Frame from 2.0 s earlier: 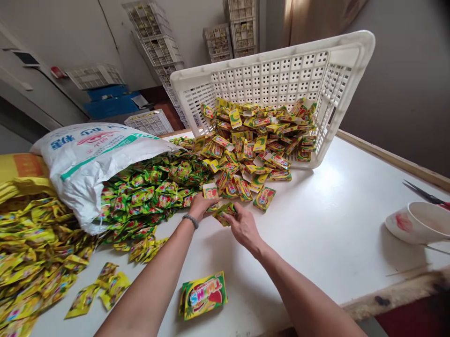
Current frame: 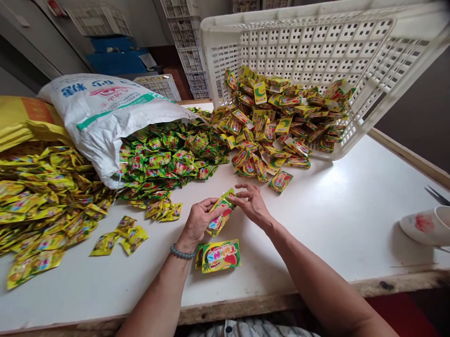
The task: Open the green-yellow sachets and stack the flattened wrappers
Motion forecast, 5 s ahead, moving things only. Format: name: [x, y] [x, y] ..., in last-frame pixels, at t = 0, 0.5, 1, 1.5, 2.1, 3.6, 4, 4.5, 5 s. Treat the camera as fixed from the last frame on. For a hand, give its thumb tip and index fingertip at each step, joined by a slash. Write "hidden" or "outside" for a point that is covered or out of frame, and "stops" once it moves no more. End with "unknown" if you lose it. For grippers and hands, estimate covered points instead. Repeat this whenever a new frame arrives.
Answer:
yellow-green Twins candy carton: [219, 216] [219, 217] [215, 208] [217, 213] [220, 216] [235, 261] stops
yellow-green Twins candy carton: hidden hidden hidden hidden hidden [189, 200] [118, 212] [130, 221] [138, 223]
small green sachet: hidden hidden hidden hidden hidden hidden hidden [170, 197] [191, 211]
left hand: [229, 208]/[225, 202] [228, 209]/[227, 200] [218, 197]/[208, 187] [221, 200]/[214, 193] [224, 204]/[213, 197] [197, 206]/[203, 201] [114, 211]/[122, 209] [116, 215]/[131, 210] [132, 216]/[143, 212]
right hand: [227, 197]/[232, 202] [225, 198]/[227, 202] [224, 198]/[223, 193] [223, 200]/[227, 198] [225, 199]/[226, 201] [207, 217]/[200, 211] [168, 193]/[160, 188] [176, 187]/[178, 189] [202, 202]/[208, 199]

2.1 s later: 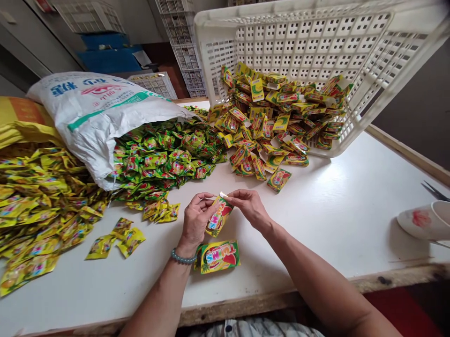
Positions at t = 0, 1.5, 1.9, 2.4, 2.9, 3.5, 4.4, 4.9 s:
yellow-green Twins candy carton: [219, 216] [235, 261] stops
yellow-green Twins candy carton: hidden [186, 201] [113, 215] [127, 224] [135, 225] [155, 240] [131, 231] [142, 231]
small green sachet: hidden hidden hidden hidden [202, 205] [187, 211] hidden hidden
small green sachet: hidden hidden hidden [164, 199] [185, 213] [158, 236] stops
left hand: [222, 204]/[211, 197] [195, 206]/[201, 202] [109, 214]/[117, 211] [112, 218]/[127, 212] [128, 218]/[140, 214] [157, 227]/[165, 220] [120, 221]/[131, 217] [134, 220]/[144, 218]
right hand: [223, 199]/[225, 201] [205, 218]/[198, 212] [165, 194]/[157, 189] [173, 188]/[176, 189] [200, 202]/[207, 199] [178, 212]/[189, 206] [147, 190]/[153, 187] [158, 192]/[173, 192]

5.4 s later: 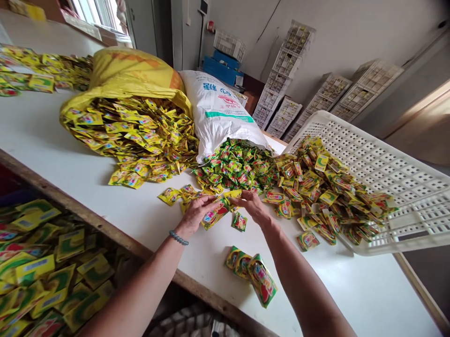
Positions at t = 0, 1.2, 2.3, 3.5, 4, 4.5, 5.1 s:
yellow-green Twins candy carton: [262, 280] [262, 280] [262, 280] [256, 272] [226, 270] [174, 268] hidden
stack of Twins candy cartons: [239, 262] [239, 262] [239, 262] [242, 286] [210, 282] [161, 276] hidden
left hand: [223, 203]/[222, 199] [223, 202]/[220, 195] [226, 204]/[221, 198] [263, 275]/[255, 253] unknown
right hand: [232, 200]/[231, 200] [221, 199]/[221, 205] [226, 201]/[228, 205] unknown

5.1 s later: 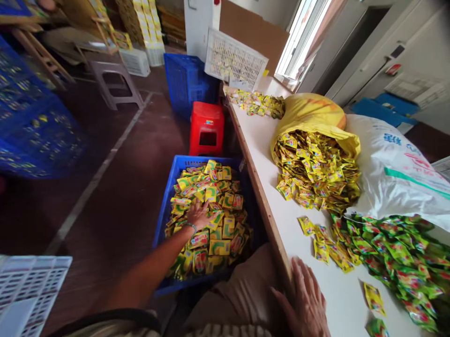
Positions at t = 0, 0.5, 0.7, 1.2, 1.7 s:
left hand: [218, 213]/[208, 199] [218, 189]/[212, 179] [213, 193]/[210, 183] outside/[167, 315] [171, 292]/[175, 267]

